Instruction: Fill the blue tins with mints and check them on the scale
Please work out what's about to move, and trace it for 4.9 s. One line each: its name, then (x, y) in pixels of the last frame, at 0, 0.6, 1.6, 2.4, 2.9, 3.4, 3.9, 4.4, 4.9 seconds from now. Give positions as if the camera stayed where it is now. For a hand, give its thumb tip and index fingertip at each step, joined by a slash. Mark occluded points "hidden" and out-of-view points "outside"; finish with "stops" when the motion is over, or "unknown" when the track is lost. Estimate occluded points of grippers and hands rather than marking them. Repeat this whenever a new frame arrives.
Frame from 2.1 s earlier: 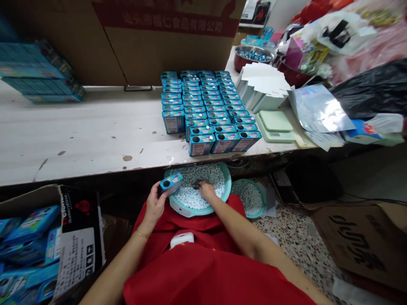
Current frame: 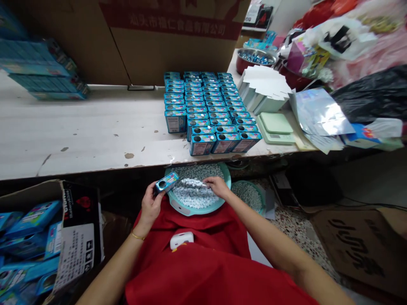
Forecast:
metal scoop: (194, 183) (190, 184) (217, 171) (207, 191) (200, 196) (202, 194) (217, 180) (210, 178) (203, 175)
blue mint tin: (167, 182) (181, 186) (175, 171) (177, 129) stops
blue mint tin: hidden hidden hidden hidden (36, 254) (114, 218) (150, 250) (152, 214) (177, 189)
left hand: (163, 192)/(159, 183) (176, 193)/(177, 183) (167, 180)/(165, 167) (54, 203)/(40, 196) (45, 244)/(34, 242) (107, 215)/(114, 211) (139, 250)/(143, 226) (145, 218)/(145, 204) (172, 196)/(169, 184)
right hand: (208, 184)/(202, 183) (208, 182)/(205, 186) (237, 175)/(227, 173) (218, 196)/(216, 194) (211, 201)/(209, 199) (213, 198)/(208, 196) (228, 183)/(224, 184) unknown

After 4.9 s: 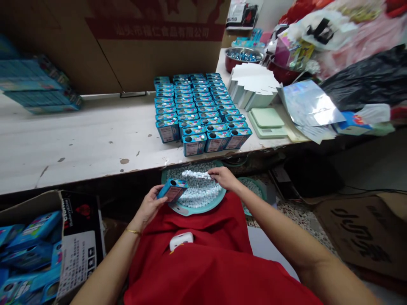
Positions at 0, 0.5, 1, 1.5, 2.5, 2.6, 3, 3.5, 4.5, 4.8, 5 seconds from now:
metal scoop: (198, 175) (189, 181) (205, 175) (201, 176) (193, 180) (204, 182) (193, 187) (196, 175) (210, 174) (196, 182) (195, 183)
blue mint tin: (172, 191) (178, 191) (173, 183) (162, 184) (171, 187) (168, 186) (165, 184) (170, 183) (170, 183) (167, 184) (164, 185)
left hand: (167, 198)/(164, 186) (176, 197)/(174, 184) (170, 192)/(166, 182) (162, 191)/(156, 182) (170, 193)/(167, 184) (167, 193)/(163, 184) (164, 192)/(158, 183) (168, 191)/(163, 182) (169, 191)/(164, 182) (166, 192)/(159, 184) (163, 193)/(156, 184)
right hand: (210, 176)/(203, 174) (207, 175)/(198, 177) (217, 174)/(213, 177) unknown

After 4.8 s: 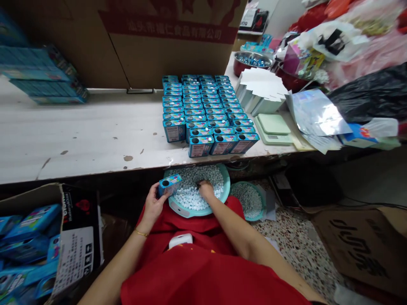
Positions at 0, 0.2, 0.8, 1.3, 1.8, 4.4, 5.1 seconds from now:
metal scoop: (198, 184) (197, 185) (193, 182) (190, 184) (206, 180) hidden (196, 182)
blue mint tin: (170, 184) (167, 184) (175, 186) (178, 187) (175, 186) (174, 138) (174, 138)
left hand: (169, 192)/(162, 184) (166, 192)/(159, 183) (175, 193)/(174, 182) (173, 193)/(174, 183) (170, 194)/(166, 183) unknown
right hand: (202, 187)/(197, 184) (204, 185)/(198, 184) (213, 181)/(205, 184) (207, 181)/(204, 185) (227, 182)/(217, 180) unknown

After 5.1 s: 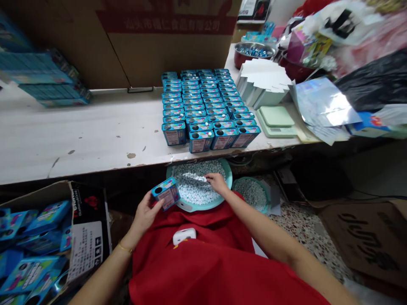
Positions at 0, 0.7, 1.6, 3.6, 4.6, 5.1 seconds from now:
metal scoop: (198, 177) (195, 179) hidden (198, 181) (190, 179) (211, 180)
blue mint tin: (166, 194) (187, 183) (171, 182) (169, 179) (185, 181) (177, 178)
left hand: (163, 200)/(161, 190) (184, 189)/(186, 179) (166, 187)/(164, 177) (167, 186)/(164, 178) (179, 188)/(181, 178) (173, 185)/(172, 176)

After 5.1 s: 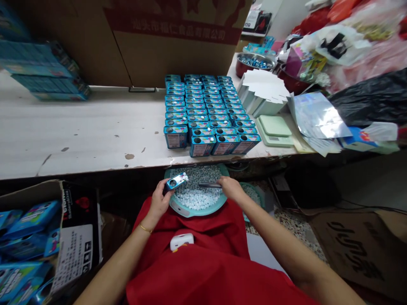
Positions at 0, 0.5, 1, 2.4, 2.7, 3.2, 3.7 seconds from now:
metal scoop: (209, 186) (192, 184) (196, 185) (197, 187) (195, 186) (207, 187) (209, 193)
blue mint tin: (176, 182) (166, 180) (178, 182) (170, 185) (181, 185) (182, 185) (168, 174)
left hand: (172, 189)/(170, 180) (164, 189)/(161, 180) (175, 191)/(174, 182) (166, 194)/(165, 184) (174, 193)/(177, 182) (173, 193)/(178, 182) (163, 183)/(161, 172)
right hand: (221, 185)/(215, 187) (203, 185)/(198, 184) (213, 182)/(206, 184) (211, 188)/(206, 188) (214, 185)/(207, 187) (224, 188)/(216, 188) (223, 192)/(217, 194)

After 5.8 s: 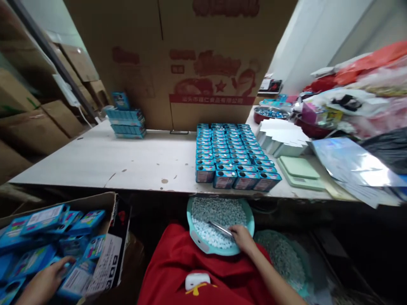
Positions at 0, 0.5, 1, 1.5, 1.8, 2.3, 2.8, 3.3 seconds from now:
metal scoop: (221, 228) (221, 231) (238, 217) (222, 213) (218, 214) (222, 210) (219, 211) (236, 216)
blue mint tin: (78, 280) (84, 277) (74, 244) (168, 226) (187, 218) (208, 212) (210, 214) (204, 209)
left hand: (69, 270)/(77, 265) (98, 266)/(104, 254) (76, 247)/(69, 235) (167, 227)/(164, 219) (189, 220)/(185, 211) (212, 218)/(210, 208) (211, 219)/(211, 209) (206, 215)/(203, 205)
right hand: (233, 233)/(226, 234) (233, 233)/(226, 234) (252, 222)/(244, 221) (223, 217)/(219, 214) (225, 217)/(219, 214) (240, 211)/(230, 210) (224, 203)/(223, 205) (250, 218)/(245, 220)

